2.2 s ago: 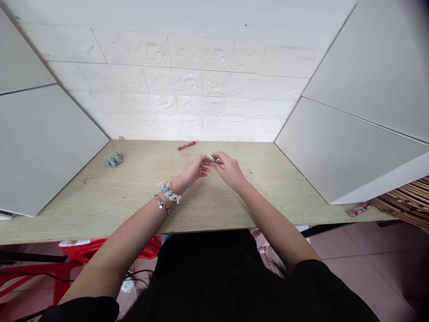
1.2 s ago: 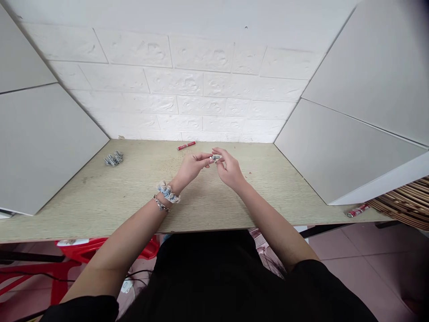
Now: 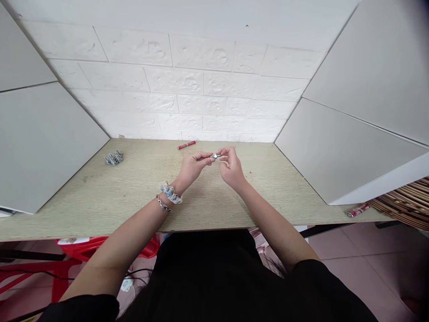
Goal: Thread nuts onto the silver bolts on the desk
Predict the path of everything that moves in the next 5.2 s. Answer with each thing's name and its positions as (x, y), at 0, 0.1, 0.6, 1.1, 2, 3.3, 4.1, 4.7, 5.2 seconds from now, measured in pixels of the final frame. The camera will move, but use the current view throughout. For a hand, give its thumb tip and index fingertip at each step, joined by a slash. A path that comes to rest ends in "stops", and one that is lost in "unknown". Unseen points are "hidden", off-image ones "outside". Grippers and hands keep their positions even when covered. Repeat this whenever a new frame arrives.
right hand: (222, 163)/(221, 155) (224, 160)/(223, 155) (218, 156)/(218, 164) (220, 164)/(219, 155) (220, 159)/(216, 157) (218, 154)/(218, 167) (217, 159)/(219, 163) (217, 158)/(218, 162) (217, 155)/(219, 167)

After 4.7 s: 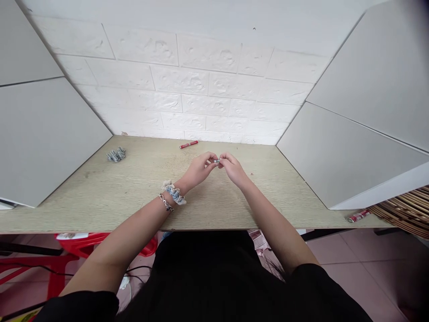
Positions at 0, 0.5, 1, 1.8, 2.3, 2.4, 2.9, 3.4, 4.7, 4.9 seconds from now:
left hand: (219, 163)/(219, 163) (218, 164)/(218, 163) (219, 166)/(220, 165) (216, 161)/(216, 159) (219, 166)/(220, 166) (219, 166)/(219, 165) (215, 160)/(216, 159) (220, 164)/(221, 162) (213, 155)/(214, 160) (215, 158)/(215, 158)
right hand: (219, 159)/(220, 162) (220, 155)/(220, 167) (223, 151)/(224, 171) (220, 155)/(221, 159) (222, 151)/(225, 172) (220, 152)/(223, 170) (217, 160)/(217, 159) (225, 149)/(220, 171) (216, 162)/(216, 155) (221, 152)/(222, 153)

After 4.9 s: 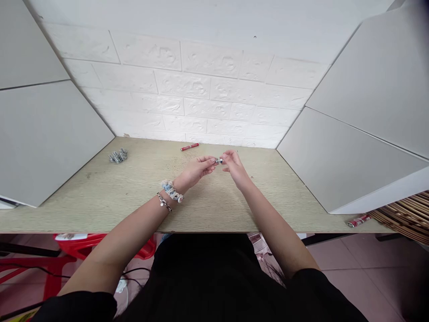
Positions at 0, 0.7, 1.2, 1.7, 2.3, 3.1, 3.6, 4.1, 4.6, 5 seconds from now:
small silver nut: (221, 161) (224, 165) (220, 162) (219, 162) (224, 165) (228, 172) hidden hidden hidden hidden
left hand: (216, 161)/(216, 161) (222, 167)/(221, 165) (219, 162)/(218, 164) (217, 160)/(216, 165) (211, 162)/(213, 164) (213, 162)/(213, 165) (215, 162)/(214, 169) stops
right hand: (222, 155)/(223, 155) (221, 156)/(226, 170) (220, 157)/(221, 164) (217, 165)/(219, 160) (223, 166)/(222, 164) (227, 173)/(228, 171) (212, 169)/(213, 161) (214, 168)/(213, 165) stops

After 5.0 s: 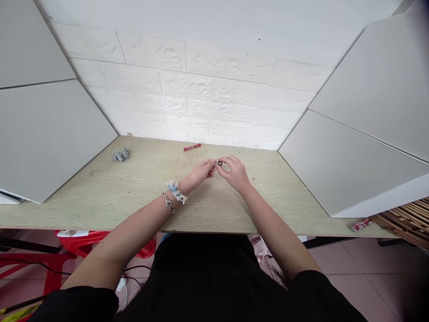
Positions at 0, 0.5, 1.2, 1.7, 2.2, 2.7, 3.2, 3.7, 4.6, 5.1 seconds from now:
silver bolt: (217, 163) (214, 164) (215, 163) (216, 164) (216, 164) (218, 166) (233, 169) (232, 170) hidden hidden
square silver clamp washer: (220, 163) (227, 158) (233, 170) stops
left hand: (218, 160)/(217, 167) (213, 159)/(213, 165) (214, 160)/(214, 165) (216, 160)/(215, 165) (217, 161)/(215, 165) (219, 164)/(219, 168) (215, 161)/(216, 163) (215, 162)/(217, 163) (157, 139)/(151, 127) (149, 151)/(124, 148)
right hand: (219, 167)/(215, 162) (225, 161)/(223, 155) (236, 172)/(229, 166) (235, 173)/(228, 166) (233, 172)/(229, 165) (220, 165)/(217, 168) (239, 169)/(237, 172) (236, 169)/(234, 172) (233, 163)/(236, 150) (231, 164)/(236, 150)

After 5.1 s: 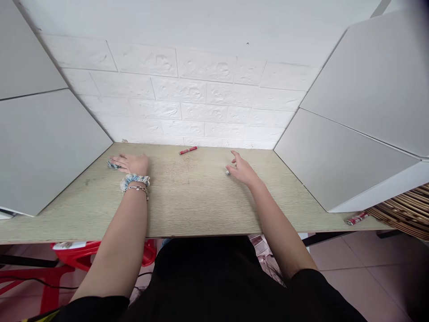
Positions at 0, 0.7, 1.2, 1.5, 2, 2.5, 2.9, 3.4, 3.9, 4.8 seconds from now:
silver bolt with washer and nut: hidden hidden hidden (122, 159) (198, 146) (215, 164) stops
left hand: (145, 157)/(120, 155) (145, 161)/(121, 156) (148, 160)/(128, 156) (151, 160)/(127, 156) (204, 158)/(198, 140) (219, 166)/(217, 157) (216, 165)/(218, 162) (216, 165)/(218, 162) (216, 163)/(216, 161) (216, 164)/(215, 172)
right hand: (228, 166)/(231, 151) (228, 166)/(230, 153) (227, 166)/(230, 152) (228, 166)/(230, 152) (226, 162)/(223, 152) (216, 167)/(214, 167) (216, 168)/(214, 163) (217, 165)/(215, 162) (217, 160)/(215, 166) (217, 163)/(219, 172)

